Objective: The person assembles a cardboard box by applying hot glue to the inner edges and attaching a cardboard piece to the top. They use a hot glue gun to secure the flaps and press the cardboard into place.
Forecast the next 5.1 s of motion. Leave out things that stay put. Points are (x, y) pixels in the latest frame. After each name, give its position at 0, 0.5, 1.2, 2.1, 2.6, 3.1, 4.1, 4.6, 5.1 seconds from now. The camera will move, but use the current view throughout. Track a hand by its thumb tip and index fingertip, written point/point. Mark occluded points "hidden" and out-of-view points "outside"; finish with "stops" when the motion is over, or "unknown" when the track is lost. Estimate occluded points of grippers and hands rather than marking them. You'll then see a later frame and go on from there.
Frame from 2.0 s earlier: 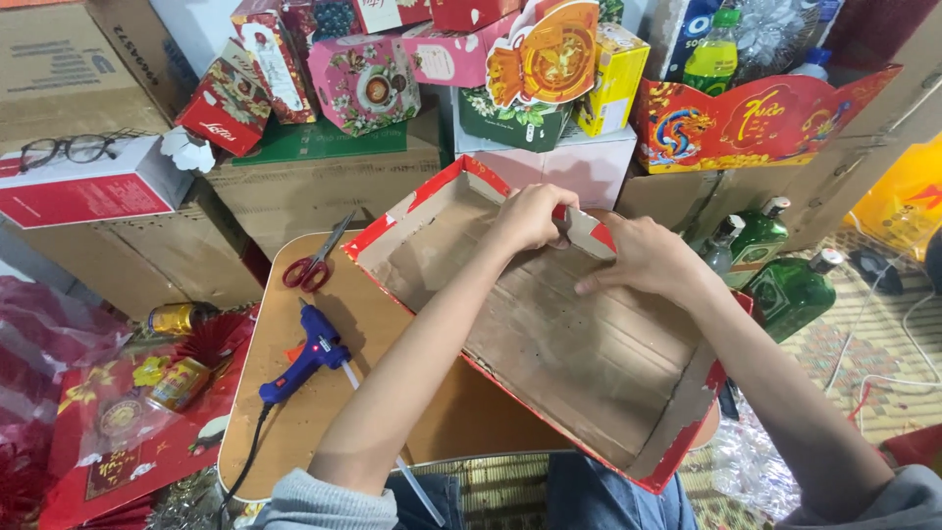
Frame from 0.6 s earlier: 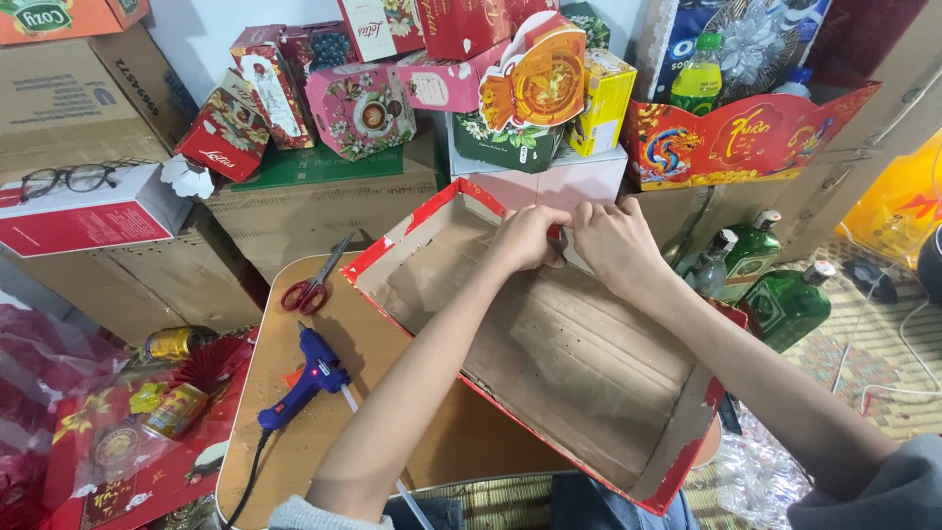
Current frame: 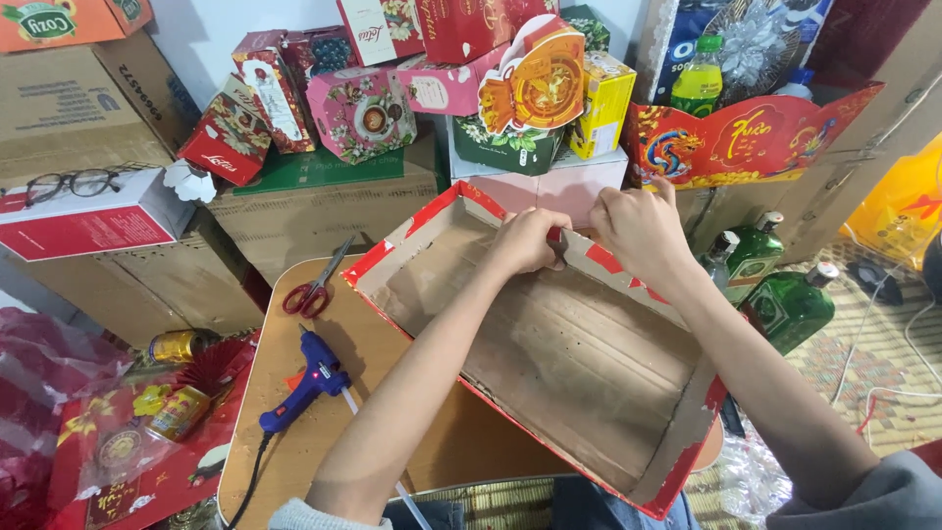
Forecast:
right hand: (598, 209)/(609, 218) (582, 245)/(590, 230) (600, 215)/(602, 214) (577, 257)/(580, 226) (584, 217)/(581, 221) (582, 246)/(587, 215) (577, 238)/(578, 235) (580, 245)/(575, 224) (608, 213)/(619, 210)

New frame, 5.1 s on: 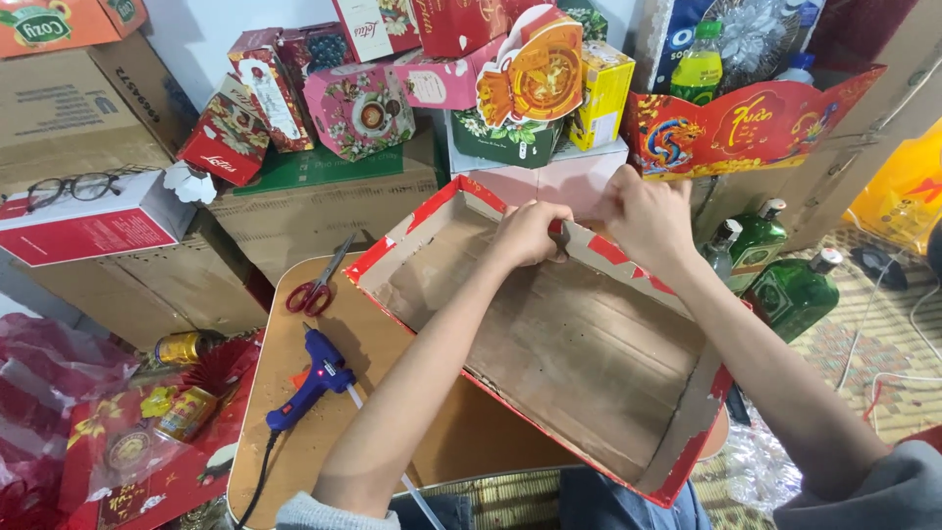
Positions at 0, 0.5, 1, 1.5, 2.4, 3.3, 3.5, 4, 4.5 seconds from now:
right hand: (605, 202)/(617, 199) (582, 247)/(591, 226) (590, 256)/(597, 237) (581, 244)/(595, 234) (583, 230)/(590, 222) stops

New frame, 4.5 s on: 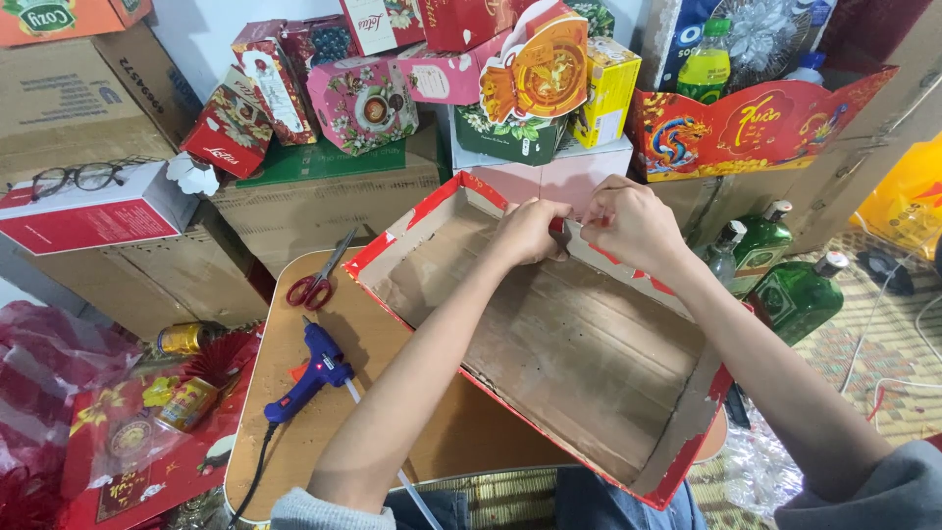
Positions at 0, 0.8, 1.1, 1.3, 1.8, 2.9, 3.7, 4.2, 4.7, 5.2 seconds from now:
right hand: (590, 232)/(592, 225) (575, 273)/(589, 240) (574, 284)/(586, 251) (578, 279)/(589, 253) (581, 261)/(597, 247) (582, 262)/(603, 255) (576, 254)/(585, 231) (573, 258)/(585, 235) (574, 259)/(585, 241) (597, 214)/(597, 214)

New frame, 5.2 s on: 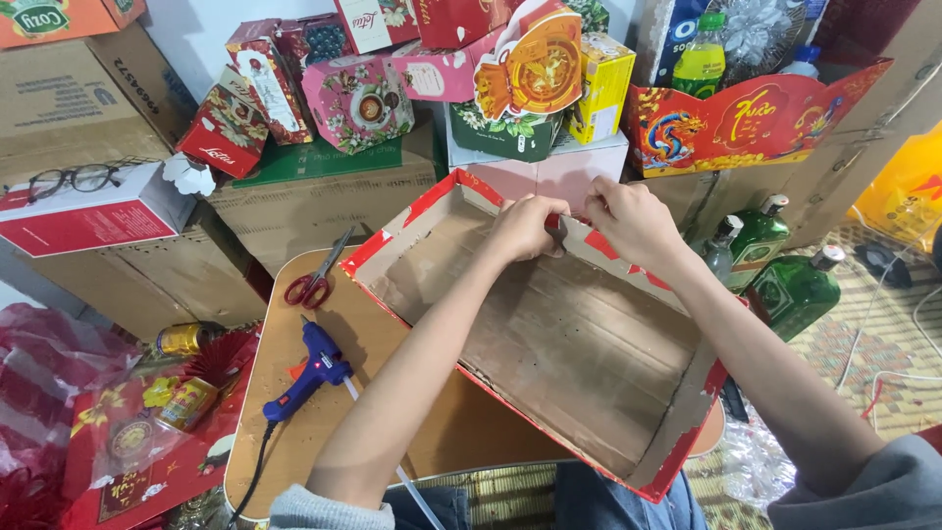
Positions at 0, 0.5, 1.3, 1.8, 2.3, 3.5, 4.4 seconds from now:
left hand: (559, 258)/(572, 223) (560, 256)/(574, 217) (560, 256)/(574, 216) (559, 256)/(573, 218) (560, 256)/(571, 222) (398, 364)/(421, 365) (489, 208)/(500, 206)
right hand: (594, 209)/(594, 209) (575, 250)/(583, 223) (579, 252)/(586, 225) (581, 254)/(588, 229) (581, 256)/(585, 229) (584, 230)/(586, 212) (536, 462)/(515, 437)

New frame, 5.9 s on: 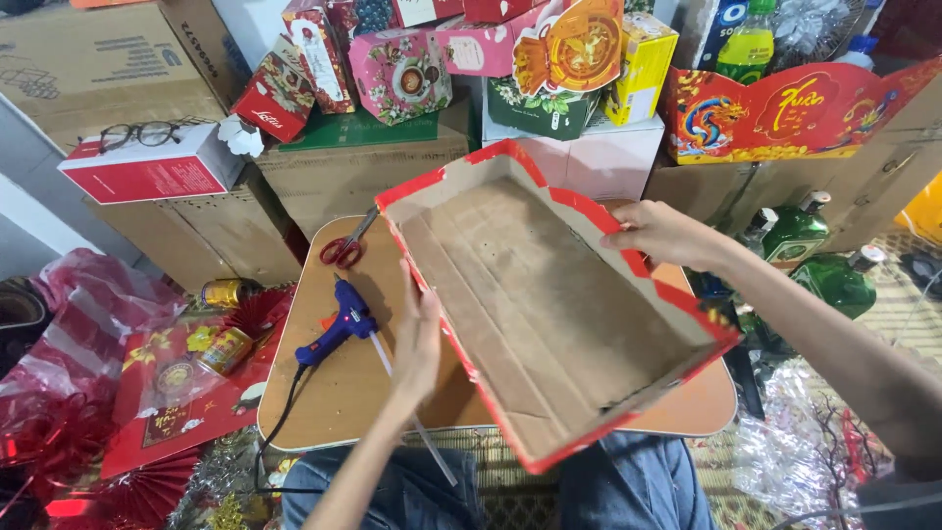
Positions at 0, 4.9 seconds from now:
blue hot glue gun: (346, 319) (496, 222)
left hand: (432, 295)/(409, 263) (494, 202)/(514, 243)

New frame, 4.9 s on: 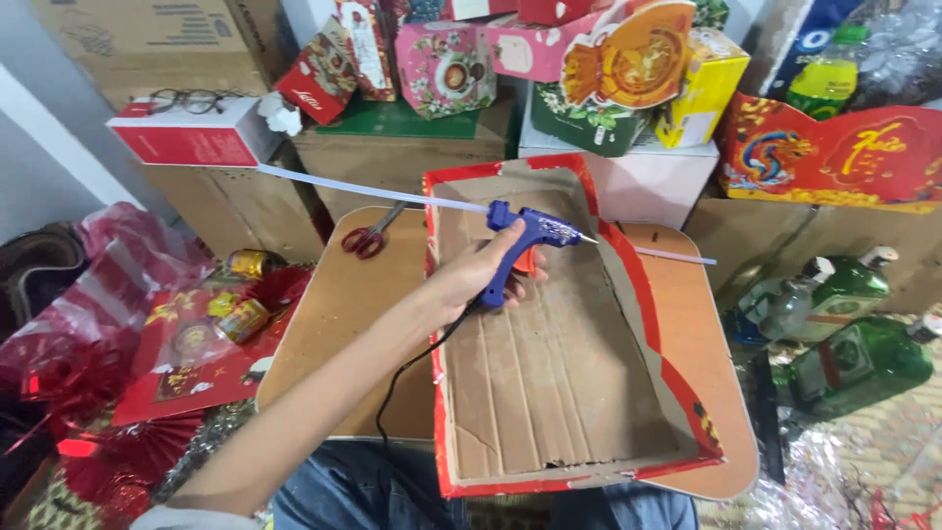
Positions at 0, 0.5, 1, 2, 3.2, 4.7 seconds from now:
red cardboard tray box: (556, 331) (556, 331) (556, 331) (553, 339) (556, 328) (528, 337)
blue hot glue gun: (523, 237) (523, 240) (543, 240) (576, 294) (391, 232) (321, 332)
left hand: (523, 216)/(539, 261) (526, 216)/(541, 262) (549, 222)/(555, 271) (585, 288)/(563, 335) (400, 252)/(408, 264) (427, 299)/(436, 271)

